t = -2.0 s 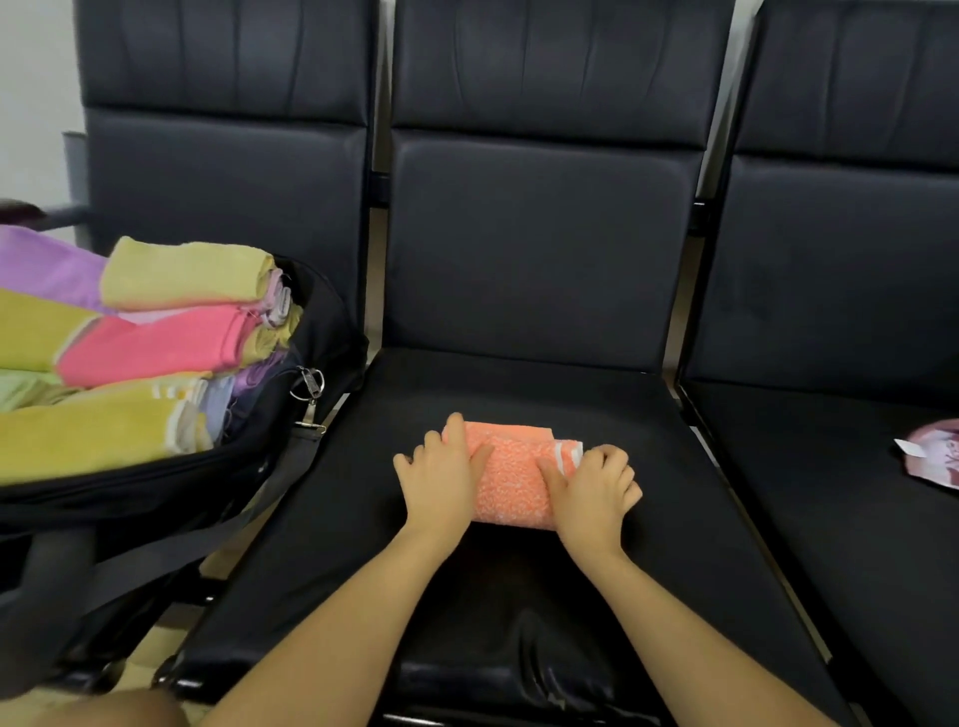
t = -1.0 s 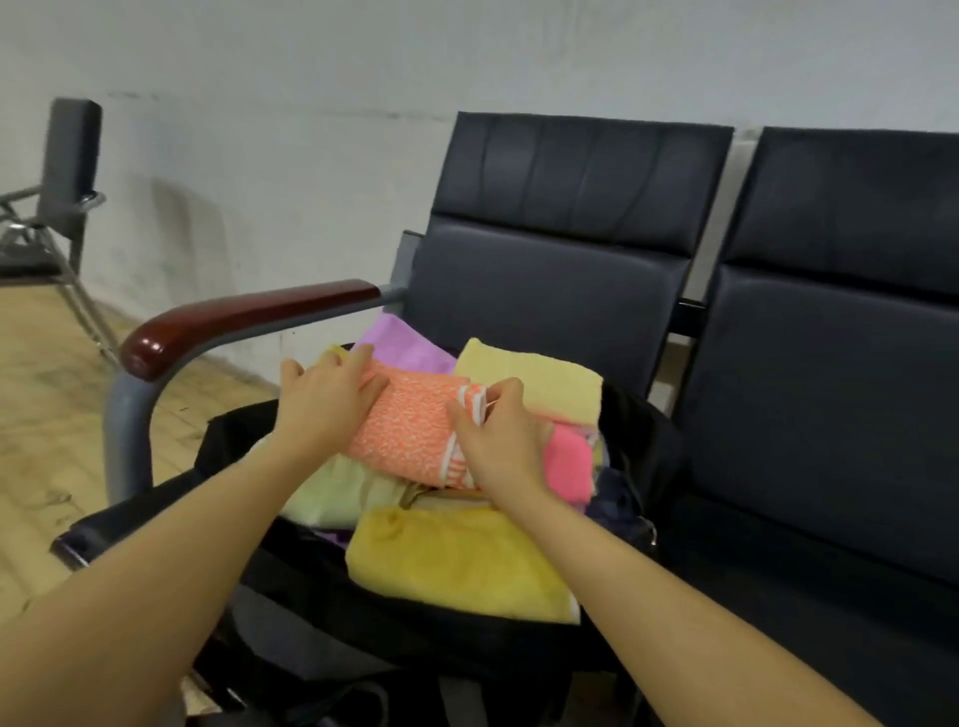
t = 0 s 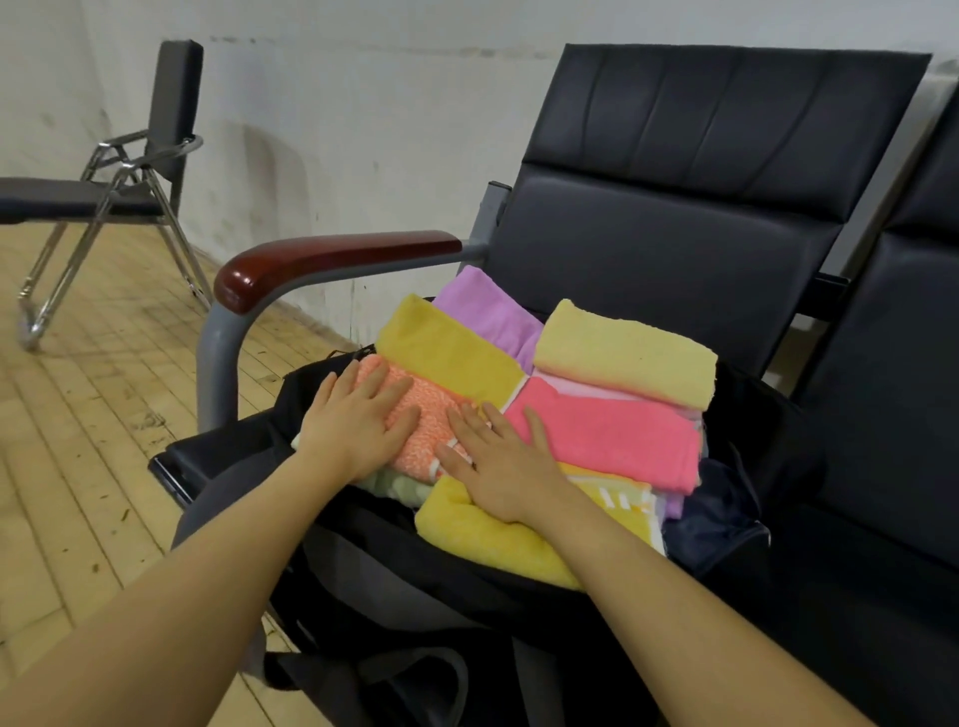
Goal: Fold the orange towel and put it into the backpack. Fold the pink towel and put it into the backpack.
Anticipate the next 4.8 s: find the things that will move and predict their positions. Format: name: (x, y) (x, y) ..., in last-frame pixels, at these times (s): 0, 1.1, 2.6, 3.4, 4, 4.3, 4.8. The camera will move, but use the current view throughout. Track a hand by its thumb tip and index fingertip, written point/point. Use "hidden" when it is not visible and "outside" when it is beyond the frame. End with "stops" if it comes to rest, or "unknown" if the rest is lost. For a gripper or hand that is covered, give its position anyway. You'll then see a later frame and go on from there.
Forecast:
orange towel: (412, 420) hidden hidden hidden (907, 721) stops
left hand: (418, 409)/(410, 370) outside outside unknown
right hand: (442, 447)/(450, 404) outside unknown

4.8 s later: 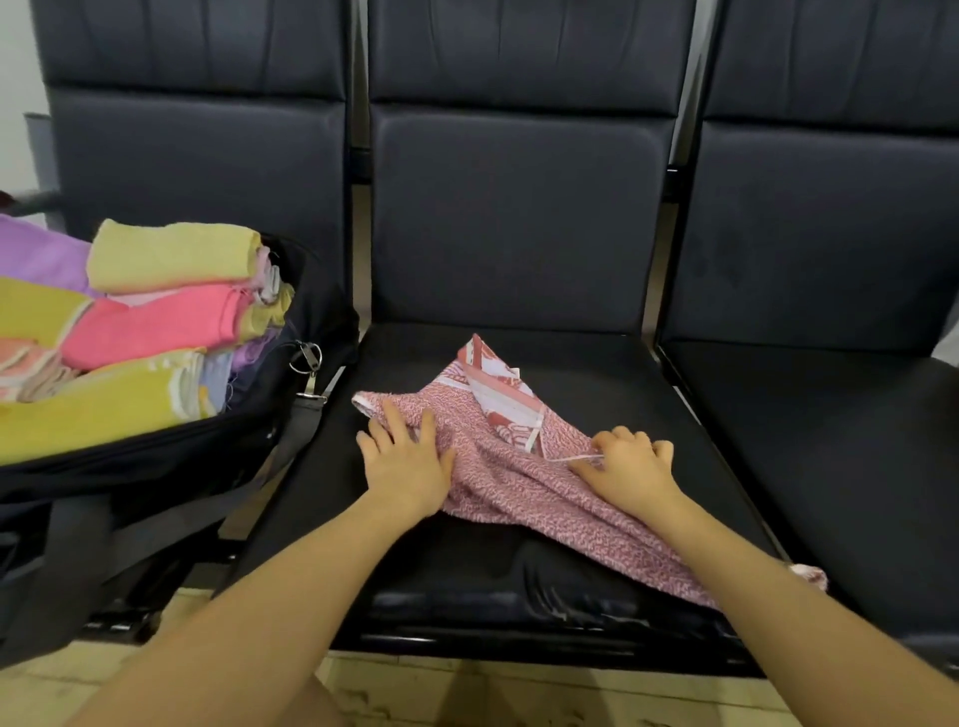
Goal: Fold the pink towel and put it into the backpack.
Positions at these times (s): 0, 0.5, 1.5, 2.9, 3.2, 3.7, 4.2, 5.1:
pink speckled towel: (532, 480) (531, 480) (526, 469) (550, 367) (539, 288) (523, 359) (543, 376) (555, 369)
left hand: (449, 441)/(421, 402) (437, 436)/(425, 415) (416, 283)/(431, 266) (452, 141)/(452, 127) (366, 107)/(384, 39) (361, 136)/(361, 115) (593, 194)/(583, 205) (424, 130)/(428, 107)
right hand: (568, 454)/(590, 444) (595, 438)/(600, 437) (571, 285)/(576, 280) (685, 140)/(693, 147) (765, 82)/(800, 23) (754, 122)/(749, 105) (614, 143)/(612, 101) (706, 102)/(690, 131)

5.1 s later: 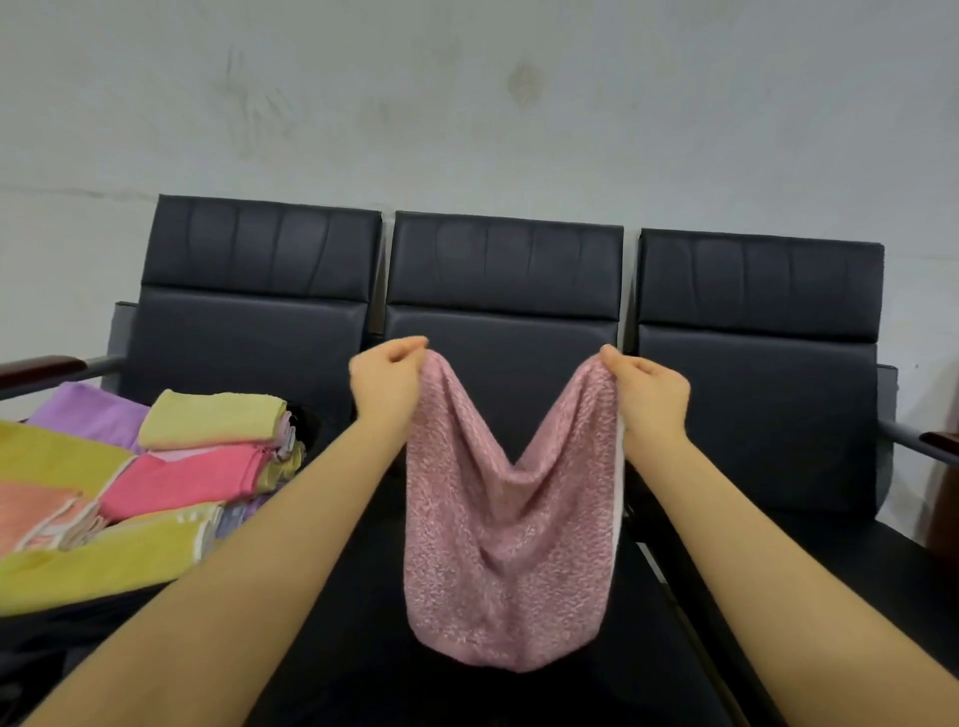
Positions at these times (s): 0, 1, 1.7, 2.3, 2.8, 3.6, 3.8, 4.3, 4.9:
pink speckled towel: (509, 532) (498, 506) (511, 523) (511, 416) (504, 564) (498, 581) (494, 585) (490, 613) (476, 610)
left hand: (424, 355)/(428, 341) (352, 349)/(363, 322) (371, 385)/(372, 393) (385, 361)/(390, 367) (370, 488)/(370, 499) (423, 510)/(400, 490) (456, 566)/(443, 530) (401, 590)/(398, 544) (414, 531)/(408, 490)
right hand: (605, 349)/(597, 366) (667, 375)/(669, 354) (663, 404)/(658, 412) (643, 378)/(638, 378) (640, 507)/(633, 513) (563, 529)/(565, 508) (525, 572)/(527, 536) (533, 602)/(531, 567) (473, 630)/(470, 592)

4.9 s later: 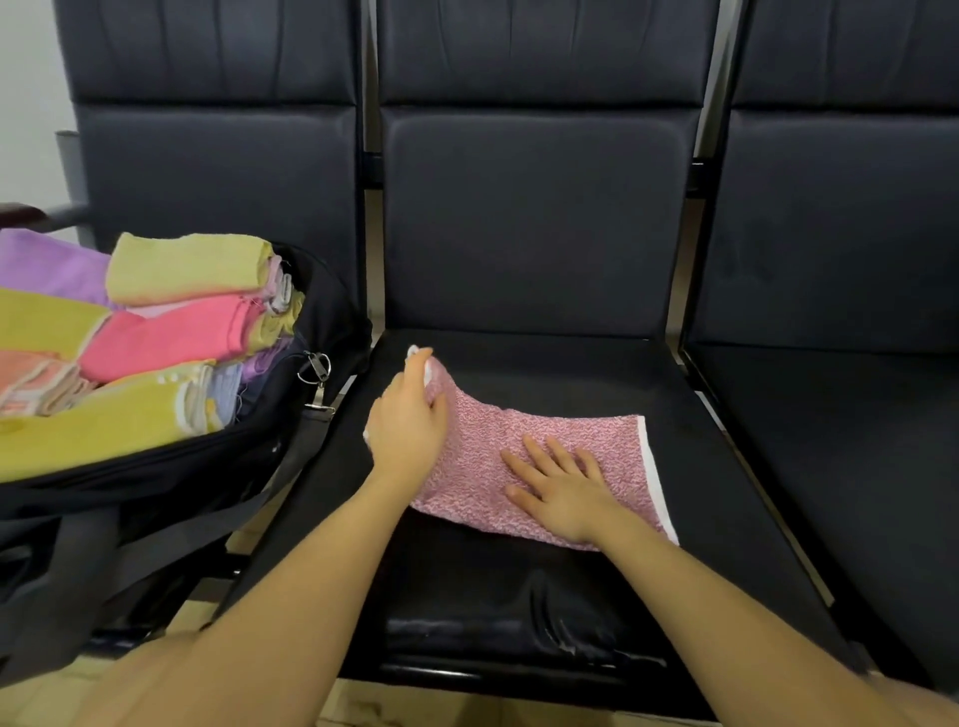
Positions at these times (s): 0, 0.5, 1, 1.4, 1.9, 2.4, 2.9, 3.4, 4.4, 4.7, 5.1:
pink speckled towel: (509, 469) (568, 474) (547, 473) (550, 477) (569, 484) (562, 474) (562, 461) (565, 467) (546, 441) (542, 446) (519, 427)
left hand: (433, 387)/(423, 341) (573, 384)/(565, 367) (526, 483)/(529, 463) (535, 503)/(539, 476) (561, 524)/(577, 490) (546, 515)/(549, 493) (550, 515)/(530, 480) (520, 462)/(515, 459) (495, 412)/(476, 406) (508, 424)/(481, 410) (468, 395)/(440, 384)
right hand: (507, 486)/(503, 448) (630, 430)/(622, 433) (560, 482)/(563, 444) (567, 512)/(568, 467) (644, 512)/(639, 505) (619, 524)/(608, 510) (619, 465)/(616, 475) (608, 499)/(615, 459) (575, 424)/(630, 427) (573, 428)/(612, 430) (561, 402)/(588, 421)

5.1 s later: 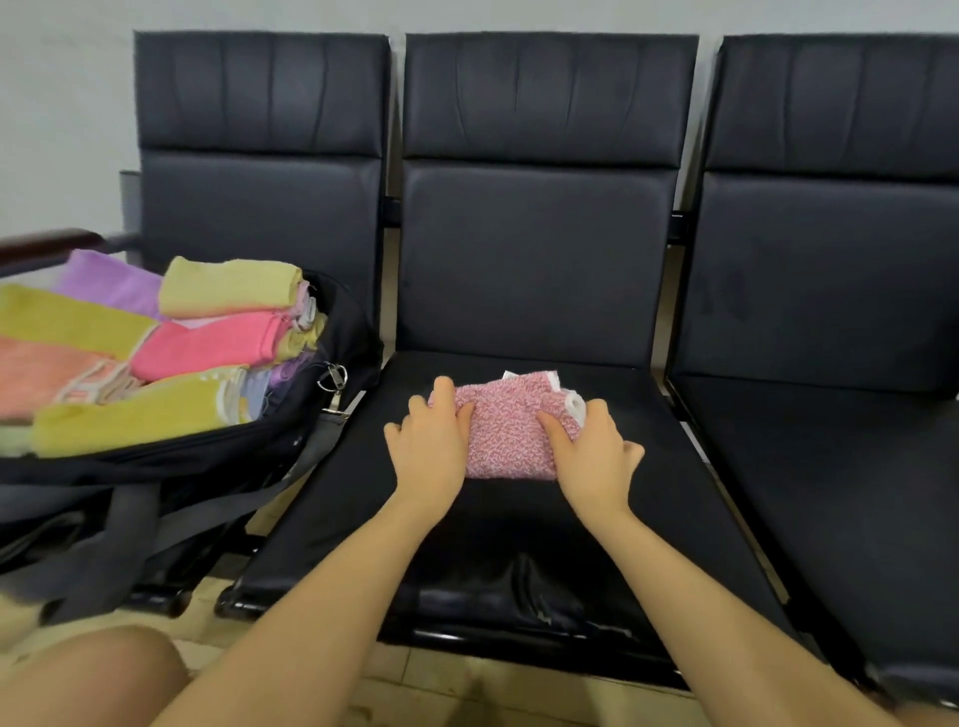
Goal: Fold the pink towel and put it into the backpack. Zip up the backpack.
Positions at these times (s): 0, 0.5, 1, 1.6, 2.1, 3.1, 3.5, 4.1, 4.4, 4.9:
pink speckled towel: (509, 429) (394, 368) (239, 303) (215, 324) (220, 354) (205, 342) stops
black backpack: (172, 462) (172, 462) (172, 462) (172, 462) (172, 462) (172, 462) (176, 418) (164, 378) (149, 353) (139, 351)
left hand: (467, 399)/(443, 391) (335, 327)/(313, 313) (185, 278)/(170, 275) (178, 311)/(191, 297) (207, 339)/(220, 335) (136, 273)/(131, 282) (118, 267)/(137, 288) (97, 288)/(110, 312) (82, 278)/(92, 269) (73, 255)/(76, 260)
right hand: (546, 408)/(570, 426) (446, 333)/(481, 341) (282, 281)/(306, 291) (242, 306)/(272, 292) (221, 333)/(249, 327) (169, 262)/(179, 266) (160, 274)/(171, 283) (162, 251)/(167, 260) (151, 233)/(157, 242) (118, 236)/(129, 242)

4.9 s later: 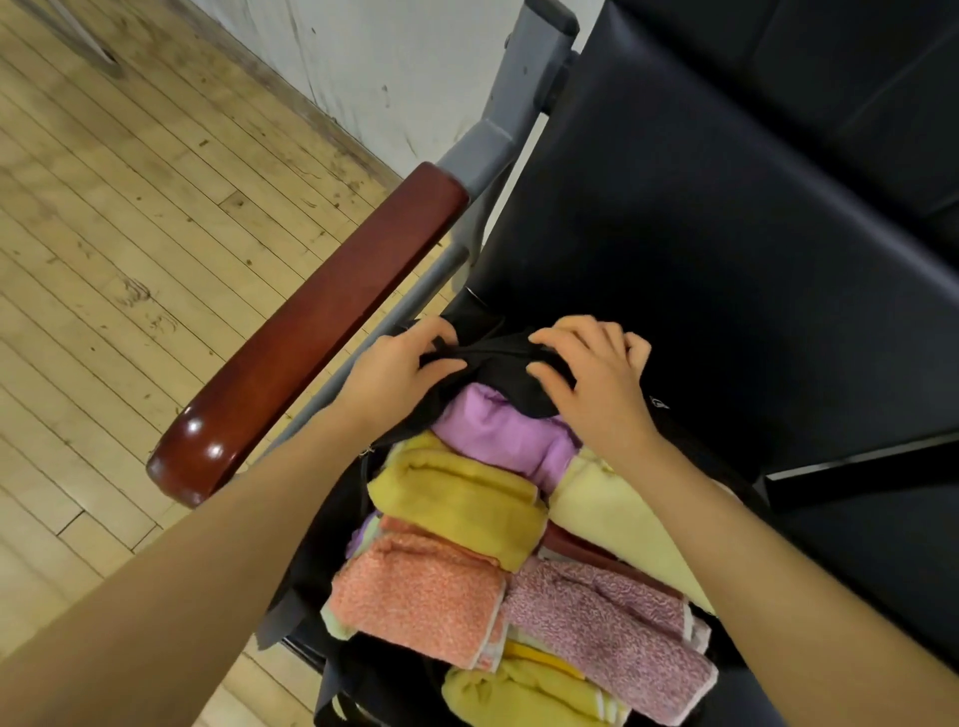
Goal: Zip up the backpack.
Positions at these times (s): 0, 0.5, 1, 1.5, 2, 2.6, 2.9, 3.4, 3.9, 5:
black backpack: (517, 540) (521, 536) (522, 545) (534, 548) (533, 545) (553, 540) (569, 567) (526, 567) (520, 571) (484, 614)
left hand: (462, 355)/(458, 343) (469, 345)/(465, 350) (568, 408)/(554, 408) (663, 414)/(642, 405) (654, 384)/(647, 403) (669, 406)/(658, 407) (628, 481)/(623, 497) (528, 592)/(512, 577) (337, 546)/(360, 500) (288, 640)/(282, 628)
right hand: (535, 359)/(536, 343) (559, 401)/(545, 373) (610, 414)/(616, 387) (708, 433)/(687, 410) (724, 450)/(724, 436) (807, 453)/(777, 440) (766, 531)/(735, 521) (607, 647)/(594, 623) (373, 604)/(370, 547) (315, 658)/(318, 610)

